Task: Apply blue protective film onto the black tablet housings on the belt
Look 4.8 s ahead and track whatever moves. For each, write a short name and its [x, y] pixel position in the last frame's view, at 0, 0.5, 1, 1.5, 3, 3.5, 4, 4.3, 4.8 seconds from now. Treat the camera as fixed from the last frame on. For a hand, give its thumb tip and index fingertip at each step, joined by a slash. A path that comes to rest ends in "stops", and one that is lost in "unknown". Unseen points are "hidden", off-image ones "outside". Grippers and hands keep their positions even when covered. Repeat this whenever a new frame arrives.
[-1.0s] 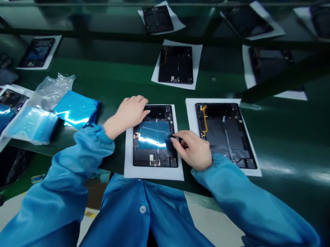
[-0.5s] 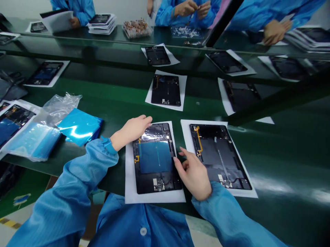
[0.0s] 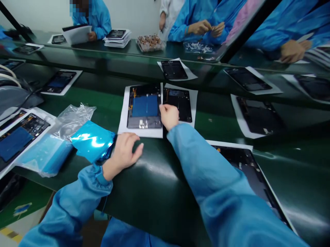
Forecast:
black tablet housing on white sheet: [144, 107] [120, 101] stops
black tablet housing on white sheet: [179, 103] [169, 104] hidden hidden [171, 169] stops
blue protective film: hidden hidden hidden [92, 138] [74, 215] [73, 221] [131, 233] [176, 171] [178, 172]
left hand: [141, 142]/[140, 138] [147, 149]/[150, 144] [146, 147]/[148, 142] [114, 143]/[107, 135] [65, 218]/[58, 230] outside [106, 236]/[120, 221] [150, 177]/[149, 175] [150, 180]/[150, 180]
right hand: [160, 105]/[158, 112] [174, 105]/[177, 103] unknown

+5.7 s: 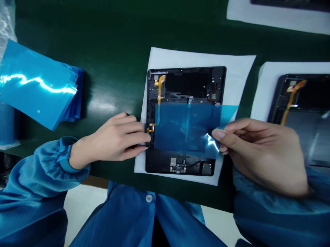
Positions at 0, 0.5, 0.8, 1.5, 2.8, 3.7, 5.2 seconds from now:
black tablet housing on white sheet: [185, 121] [185, 122] [184, 122] [182, 125] [177, 122] [176, 126] [169, 122]
blue protective film: [192, 128] [192, 129] [191, 128] [188, 128] [182, 124] [173, 123] [169, 119]
left hand: [146, 146]/[148, 142] [145, 145]/[148, 141] [145, 145]/[148, 141] [145, 144]/[147, 142] [187, 131]/[200, 128] [151, 148]/[154, 94] [172, 65]/[168, 66]
right hand: [212, 133]/[216, 133] [210, 131]/[214, 131] [209, 131]/[215, 132] [208, 130]/[212, 132] [239, 120]/[235, 117] [163, 146]/[164, 124] [217, 132]/[217, 120]

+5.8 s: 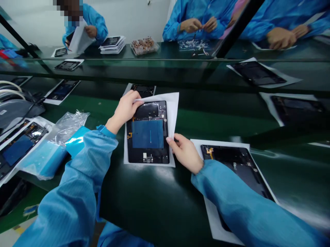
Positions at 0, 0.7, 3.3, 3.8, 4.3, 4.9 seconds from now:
black tablet housing on white sheet: [148, 132] [167, 103] [136, 120] stops
black tablet housing on white sheet: [143, 90] [130, 94] [154, 170] [154, 170] [154, 170] [159, 173]
blue protective film: [148, 134] [167, 103] [135, 122] stops
blue protective film: hidden hidden [43, 228] [61, 234] [116, 221] [161, 177]
left hand: [141, 101]/[140, 102] [120, 95]/[114, 94] [49, 229]/[38, 246] [56, 244]/[47, 239] [108, 211]/[115, 205] [133, 178]/[133, 180]
right hand: [166, 137]/[170, 145] [177, 108]/[181, 106] unknown

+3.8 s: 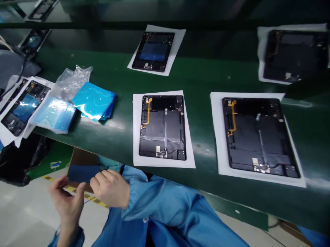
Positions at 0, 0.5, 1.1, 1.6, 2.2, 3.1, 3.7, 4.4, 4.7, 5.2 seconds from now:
black tablet housing on white sheet: [163, 128] [163, 128] [168, 129] [170, 128] [170, 128] [167, 132] [167, 132] [163, 129] [164, 130] [168, 131]
blue protective film: [84, 174] [133, 156] [172, 130] [173, 132] [172, 132] [168, 129] [166, 128] [165, 122] stops
left hand: [82, 180]/[73, 176] [125, 150]/[131, 145] [144, 131]/[144, 133] [145, 132]/[145, 132] [145, 133]/[145, 132] [145, 132]/[144, 133] [144, 131]/[144, 132] [164, 133]/[176, 129] [144, 130]/[150, 108] [145, 138]/[150, 109]

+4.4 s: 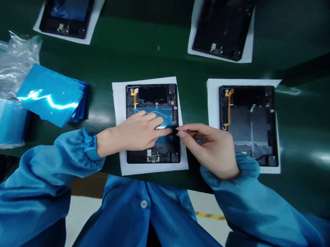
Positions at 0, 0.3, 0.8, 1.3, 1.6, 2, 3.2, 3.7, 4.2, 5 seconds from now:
black tablet housing on white sheet: [153, 123] [153, 126] [147, 116] [146, 118] [147, 121] [151, 125] [163, 132] outside outside hidden
black tablet housing on white sheet: [223, 29] [223, 29] [223, 29] [223, 29] [223, 29] [223, 29] [223, 29] [155, 12] [155, 62] [155, 125]
blue protective film: [156, 121] [150, 123] [143, 112] [135, 112] [142, 118] [150, 125] [167, 132] outside outside hidden
left hand: [155, 133]/[168, 127] [131, 132]/[136, 103] [133, 141]/[136, 104] [132, 141]/[135, 105] [132, 140]/[134, 104] [131, 138]/[133, 103] [139, 81]/[135, 86] [130, 7]/[122, 12] unknown
right hand: [178, 133]/[175, 130] [153, 133]/[139, 129] [151, 142]/[135, 140] [152, 124]/[138, 120] [159, 133]/[144, 128] [174, 125]/[160, 121] [176, 126]/[178, 112] [250, 23]/[233, 51] [223, 33]/[220, 36] [177, 141]/[175, 132]

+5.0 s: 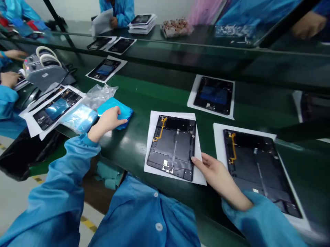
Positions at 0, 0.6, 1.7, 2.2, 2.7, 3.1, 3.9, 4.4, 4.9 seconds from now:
black tablet housing on white sheet: [173, 146] [172, 144] [172, 144] [172, 144] [172, 144] [172, 144] [178, 141] stops
blue protective film: [113, 110] [104, 134] hidden [93, 167] [136, 172] [186, 145] [183, 149] stops
left hand: [126, 121]/[121, 116] [96, 141]/[94, 144] unknown
right hand: [191, 158]/[190, 154] [106, 170]/[110, 144] unknown

